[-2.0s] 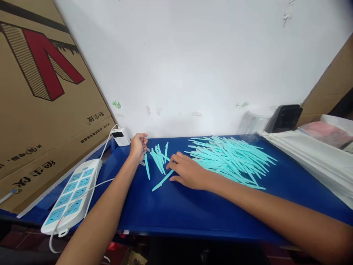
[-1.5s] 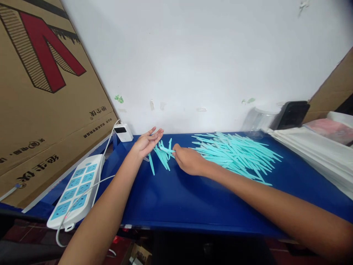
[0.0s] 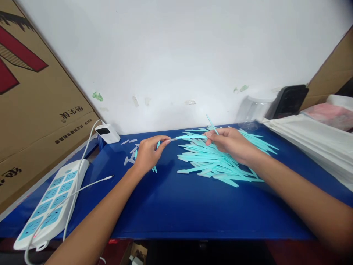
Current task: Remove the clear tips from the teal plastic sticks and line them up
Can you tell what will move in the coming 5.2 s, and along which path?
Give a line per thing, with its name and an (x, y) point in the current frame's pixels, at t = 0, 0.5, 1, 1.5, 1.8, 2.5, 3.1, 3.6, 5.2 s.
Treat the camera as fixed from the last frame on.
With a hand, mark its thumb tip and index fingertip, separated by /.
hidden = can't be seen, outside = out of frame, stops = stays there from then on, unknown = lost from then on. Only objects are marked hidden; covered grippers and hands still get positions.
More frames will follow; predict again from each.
teal plastic stick: (213, 126) (214, 125) (211, 126) (209, 129) (209, 132) (217, 128) (198, 140) (193, 145) hidden
clear plastic tip: (173, 139) (173, 137) (172, 136) (177, 139) (181, 141) hidden hidden hidden hidden
left hand: (169, 142)/(172, 140) (167, 139)/(169, 136) (165, 139)/(167, 134) (169, 141)/(173, 137) (172, 144)/(177, 143) (171, 152)/(174, 135) (178, 149)/(178, 148) (181, 151)/(178, 151) (134, 155)/(123, 155)
right hand: (205, 134)/(208, 144) (205, 135)/(208, 143) (204, 138)/(209, 141) (201, 140)/(206, 146) (200, 141)/(206, 149) (214, 130)/(216, 134) (203, 141)/(201, 143) (201, 146)/(194, 144) (215, 137)/(213, 141)

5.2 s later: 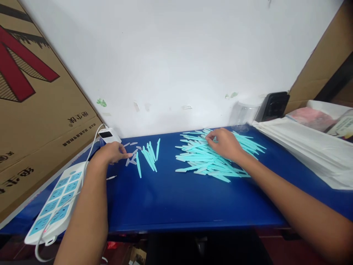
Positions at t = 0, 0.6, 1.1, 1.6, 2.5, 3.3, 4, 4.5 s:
bunch of teal plastic sticks: (151, 155) (151, 155) (151, 155) (152, 148) (156, 137) (195, 132) (205, 125) (204, 127)
handful of clear plastic tips: (132, 158) (132, 155) (132, 154) (129, 154) (130, 155) (136, 152) hidden hidden
left hand: (135, 156)/(125, 156) (136, 158)/(127, 158) (137, 159)/(128, 157) (131, 158)/(125, 154) (132, 162)/(124, 161) (140, 152)/(137, 145) (140, 149)/(137, 147) (139, 148)/(136, 151)
right hand: (209, 138)/(207, 142) (207, 138)/(206, 141) (150, 156)/(164, 157) unknown

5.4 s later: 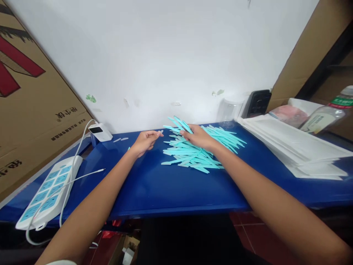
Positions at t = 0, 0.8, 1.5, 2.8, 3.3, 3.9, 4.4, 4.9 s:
handful of clear plastic tips: (161, 132) (160, 137) (164, 140) hidden hidden hidden hidden hidden
clear plastic tip: hidden hidden hidden hidden (157, 145) (161, 144) (163, 142) (166, 140)
left hand: (161, 133)/(162, 137) (161, 137)/(161, 142) (168, 139)/(167, 143) (158, 134)/(158, 136) (156, 138)/(154, 138) (162, 145)/(158, 147) (163, 143)/(159, 146) (167, 143)/(163, 147)
right hand: (179, 132)/(186, 137) (182, 133)/(186, 136) (180, 135)/(182, 138) (177, 131)/(184, 139) (181, 128)/(184, 134) (181, 131)/(181, 134) (182, 129)/(182, 131) (177, 132)/(177, 134)

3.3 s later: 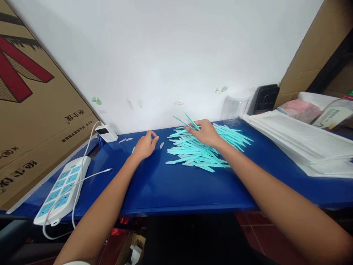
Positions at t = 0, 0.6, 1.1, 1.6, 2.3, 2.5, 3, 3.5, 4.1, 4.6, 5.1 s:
bunch of teal plastic sticks: (190, 124) (190, 126) (191, 124) (187, 127) (189, 128) (191, 129) (191, 126) (190, 127) (184, 131) (184, 130) (187, 128)
clear plastic tip: (162, 145) (165, 143) (167, 142) (170, 140) hidden hidden hidden hidden hidden hidden hidden
left hand: (160, 137)/(158, 138) (166, 144)/(162, 147) (167, 143)/(164, 146) (171, 142)/(167, 146) (157, 134)/(157, 142) (161, 139)/(163, 139) (166, 136)/(165, 139) (167, 137)/(168, 137) (164, 132)/(160, 137) stops
right hand: (184, 127)/(188, 133) (184, 130)/(185, 133) (185, 129)/(185, 130) (181, 131)/(181, 133) (188, 131)/(194, 137) (186, 130)/(192, 138) (184, 131)/(188, 136) (184, 131)/(187, 136) (179, 137)/(181, 142) (179, 136)/(184, 143) (181, 134)/(184, 140)

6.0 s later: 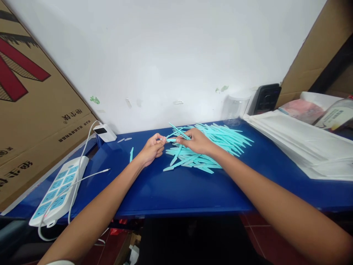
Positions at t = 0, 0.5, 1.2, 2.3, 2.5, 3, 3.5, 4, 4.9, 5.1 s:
bunch of teal plastic sticks: (180, 132) (189, 128) (189, 127) (183, 128) (183, 129) (179, 132) (179, 131) (180, 132) stops
left hand: (168, 139)/(162, 141) (161, 135)/(162, 138) (164, 137)/(166, 136) (163, 133)/(168, 139) (164, 136)/(167, 139) (166, 136)/(166, 141) stops
right hand: (175, 139)/(181, 146) (188, 132)/(194, 136) (186, 130)/(194, 137) (180, 131)/(185, 139) (182, 132)/(184, 139) (178, 137)/(180, 137) (178, 135)/(181, 137) (180, 140)/(182, 137) (182, 142)/(183, 138) (181, 143)/(182, 139)

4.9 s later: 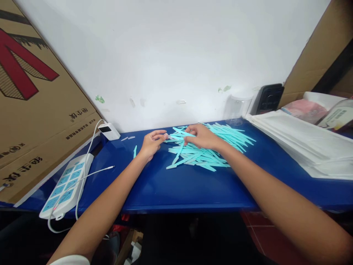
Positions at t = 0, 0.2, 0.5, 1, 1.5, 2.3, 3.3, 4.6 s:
bunch of teal plastic sticks: (183, 133) (182, 134) (182, 134) (187, 132) (187, 131) (184, 129) (185, 128) (196, 131)
left hand: (169, 135)/(167, 134) (170, 137)/(168, 136) (173, 139)/(170, 141) (171, 137)/(171, 136) (172, 141)/(171, 133) (171, 139)/(168, 129) (168, 135)/(171, 134) (143, 136)/(138, 138)
right hand: (186, 141)/(186, 137) (185, 142)/(185, 138) (182, 140)/(183, 136) (189, 135)/(189, 132) (187, 135)/(188, 134) (185, 134)/(187, 135) (187, 135)/(192, 135) (195, 135)/(198, 135)

